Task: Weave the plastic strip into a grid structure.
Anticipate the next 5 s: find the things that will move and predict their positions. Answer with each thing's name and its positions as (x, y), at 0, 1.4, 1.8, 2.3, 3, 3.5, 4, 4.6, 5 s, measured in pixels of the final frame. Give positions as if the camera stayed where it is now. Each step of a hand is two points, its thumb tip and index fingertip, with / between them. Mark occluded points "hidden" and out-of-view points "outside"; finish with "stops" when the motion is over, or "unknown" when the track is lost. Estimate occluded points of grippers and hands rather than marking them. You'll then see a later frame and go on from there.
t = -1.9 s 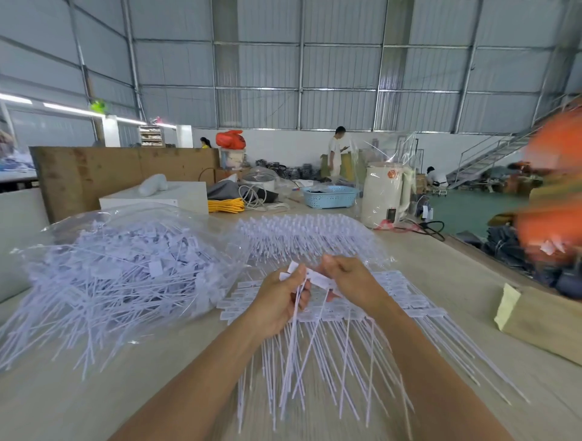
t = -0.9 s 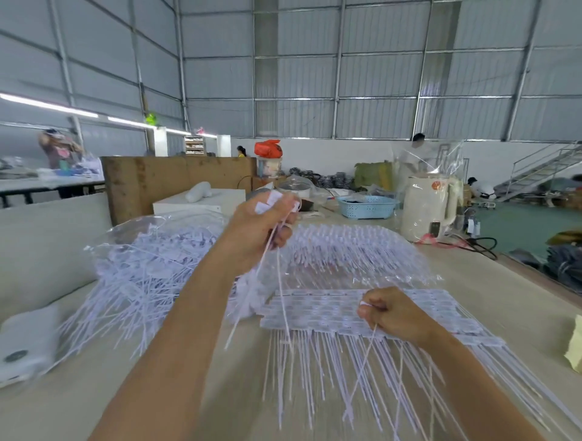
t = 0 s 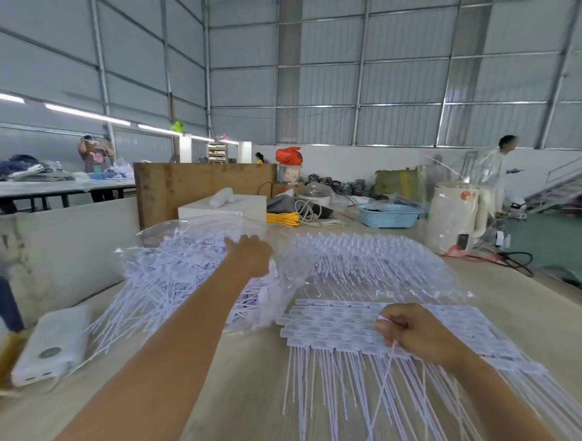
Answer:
strip of white plastic tag ties: (393, 327) (386, 322) (402, 312) (381, 309) (387, 315) (408, 291) (390, 304) (379, 311) (375, 305)
bunch of white plastic tag ties: hidden hidden (360, 313) (359, 309) (358, 313) (358, 301) (377, 316) (354, 305) (355, 305)
left hand: (263, 266)/(267, 250) (379, 310)/(374, 322) (388, 308)/(378, 312) (375, 295)/(379, 308) (381, 309)/(375, 317) (353, 277)/(368, 290) (377, 280)/(392, 308) (367, 283)/(365, 303) (366, 286)/(365, 311)
right hand: (375, 320)/(390, 343) (380, 323)/(379, 330) (388, 310)/(390, 321) (377, 315)/(375, 286) (379, 314)/(376, 318) (394, 278)/(395, 282) (395, 280)/(395, 286) (368, 302)/(369, 318) (374, 304)/(379, 317)

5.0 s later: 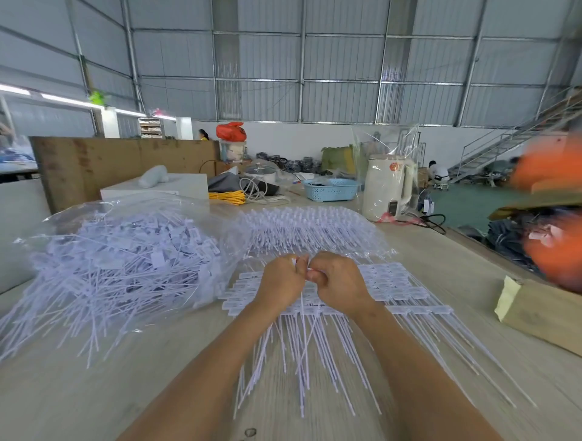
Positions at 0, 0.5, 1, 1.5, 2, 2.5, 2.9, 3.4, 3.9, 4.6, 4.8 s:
strip of white plastic tag ties: (311, 269) (350, 256) hidden hidden hidden hidden hidden hidden hidden hidden hidden
strip of white plastic tag ties: hidden hidden hidden hidden hidden hidden (325, 309) (325, 309) (325, 309) (355, 304) (351, 295)
bunch of white plastic tag ties: (293, 271) (285, 261) (303, 274) (309, 262) (308, 267) (329, 248) (220, 150) hidden hidden hidden hidden
left hand: (303, 252)/(302, 275) (291, 235)/(293, 254) (305, 238)/(329, 263) (323, 291)/(301, 251) (319, 293)/(307, 256) (319, 271)/(325, 281) (217, 176)/(236, 189) (162, 251)/(170, 236) (281, 255)/(302, 258) (285, 314)/(277, 300) (297, 294)/(289, 279)
right hand: (311, 269)/(315, 280) (347, 240)/(348, 249) (300, 260)/(300, 264) (302, 263)/(300, 260) (299, 275)/(293, 253) (321, 245)/(324, 239) (314, 271)/(317, 263) (309, 279)/(309, 274) (296, 312)/(299, 297) (322, 307)/(323, 298) (287, 282)/(286, 286)

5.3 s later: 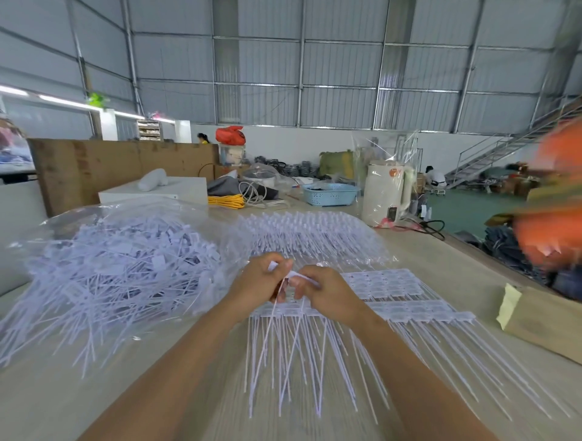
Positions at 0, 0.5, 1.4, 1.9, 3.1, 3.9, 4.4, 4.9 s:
strip of white plastic tag ties: (355, 302) (364, 293) (378, 310) (384, 293) (388, 317) (407, 323) (382, 323) (378, 318)
bunch of white plastic tag ties: hidden hidden (289, 275) (288, 284) (293, 281) (304, 268) (168, 222) hidden
left hand: (291, 259)/(290, 270) (285, 286)/(275, 285) (300, 270)/(305, 272) (301, 272)/(298, 280) (304, 277)/(302, 281) (319, 251)/(310, 260) (184, 229)/(187, 225) (201, 256)/(202, 230)
right hand: (290, 277)/(295, 292) (289, 292)/(289, 295) (307, 270)/(304, 281) (308, 284)/(305, 290) (317, 283)/(316, 297) (331, 281)/(338, 298) (320, 293)/(338, 309) (316, 292)/(331, 311)

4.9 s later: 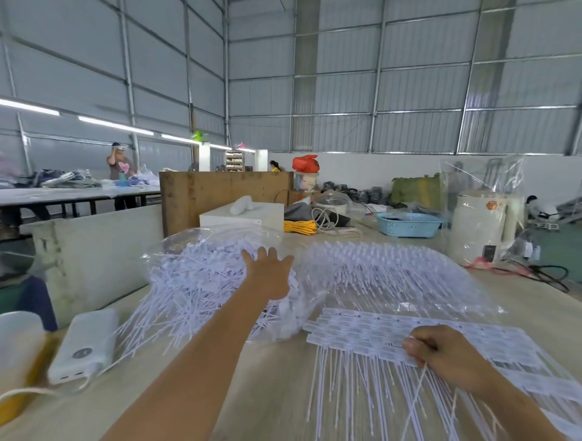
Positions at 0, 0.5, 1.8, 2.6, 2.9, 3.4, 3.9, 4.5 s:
strip of white plastic tag ties: (486, 386) (510, 387) (546, 387) (472, 271) (439, 315) (432, 345) (418, 336) (466, 308)
bunch of white plastic tag ties: hidden hidden (383, 338) (375, 321) (379, 324) (377, 326) (369, 320) (373, 318)
left hand: (282, 281)/(284, 256) (433, 313)/(421, 329) (393, 325)/(390, 332) (382, 314)/(388, 316) (381, 314)/(389, 320) (393, 316)/(389, 325) (389, 307)/(384, 332) (381, 301)/(391, 313)
right hand: (401, 337)/(420, 363) (405, 323)/(405, 326) (432, 349)/(442, 359) (402, 259)/(395, 259) (374, 296)/(376, 302) (394, 333)/(400, 351) (388, 327)/(392, 333) (431, 285)/(435, 302)

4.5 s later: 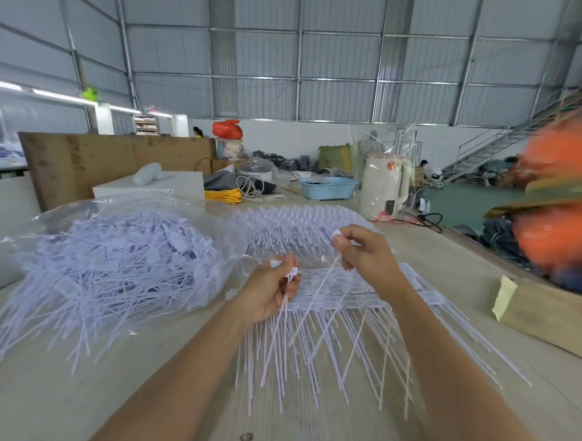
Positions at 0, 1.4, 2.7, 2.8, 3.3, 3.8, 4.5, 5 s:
strip of white plastic tag ties: (359, 250) (321, 285) (323, 283) (322, 282) (323, 278) (323, 282) (342, 263) (314, 277)
bunch of white plastic tag ties: hidden hidden hidden hidden hidden hidden (281, 275) (295, 270)
left hand: (292, 256)/(301, 265) (307, 274)/(303, 285) (200, 242)/(204, 232) (220, 208)/(223, 201) (311, 269)/(302, 292) (310, 262)/(310, 280) (286, 265)/(289, 270) (314, 261)/(313, 274)
right hand: (332, 235)/(335, 249) (310, 285)/(302, 286) (308, 281)/(318, 292) (306, 277)/(317, 289) (317, 292)/(307, 273) (309, 277)/(316, 294) (329, 246)/(331, 262) (317, 265)/(302, 258)

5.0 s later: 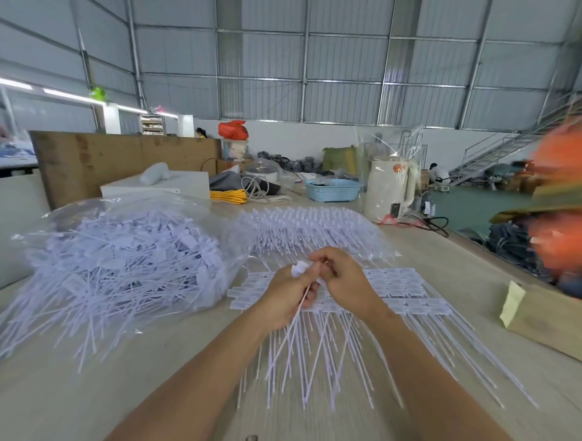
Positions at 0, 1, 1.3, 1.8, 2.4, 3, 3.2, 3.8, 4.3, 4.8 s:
strip of white plastic tag ties: (320, 279) (319, 280) (343, 258) (324, 251) (313, 270) (322, 272) (338, 270) hidden hidden hidden
bunch of white plastic tag ties: (301, 272) (294, 274) (279, 273) (305, 273) (291, 268) (296, 270) (290, 274) (309, 275) (308, 269) (271, 174)
left hand: (320, 263)/(319, 276) (311, 267)/(306, 280) (292, 265)/(294, 271) (304, 249)/(318, 270) (307, 256)/(308, 269) (307, 266)/(308, 276) (306, 270)/(302, 274) (300, 235)/(337, 265) (330, 263)/(300, 251) (277, 204)/(287, 209)
right hand: (323, 267)/(308, 260) (311, 279)/(318, 286) (334, 248)/(337, 261) (330, 256)/(330, 240) (309, 268)/(312, 263) (313, 273)/(312, 281) (328, 272)/(328, 280) (303, 262)/(300, 257) (306, 273)/(295, 257) (325, 239)/(328, 220)

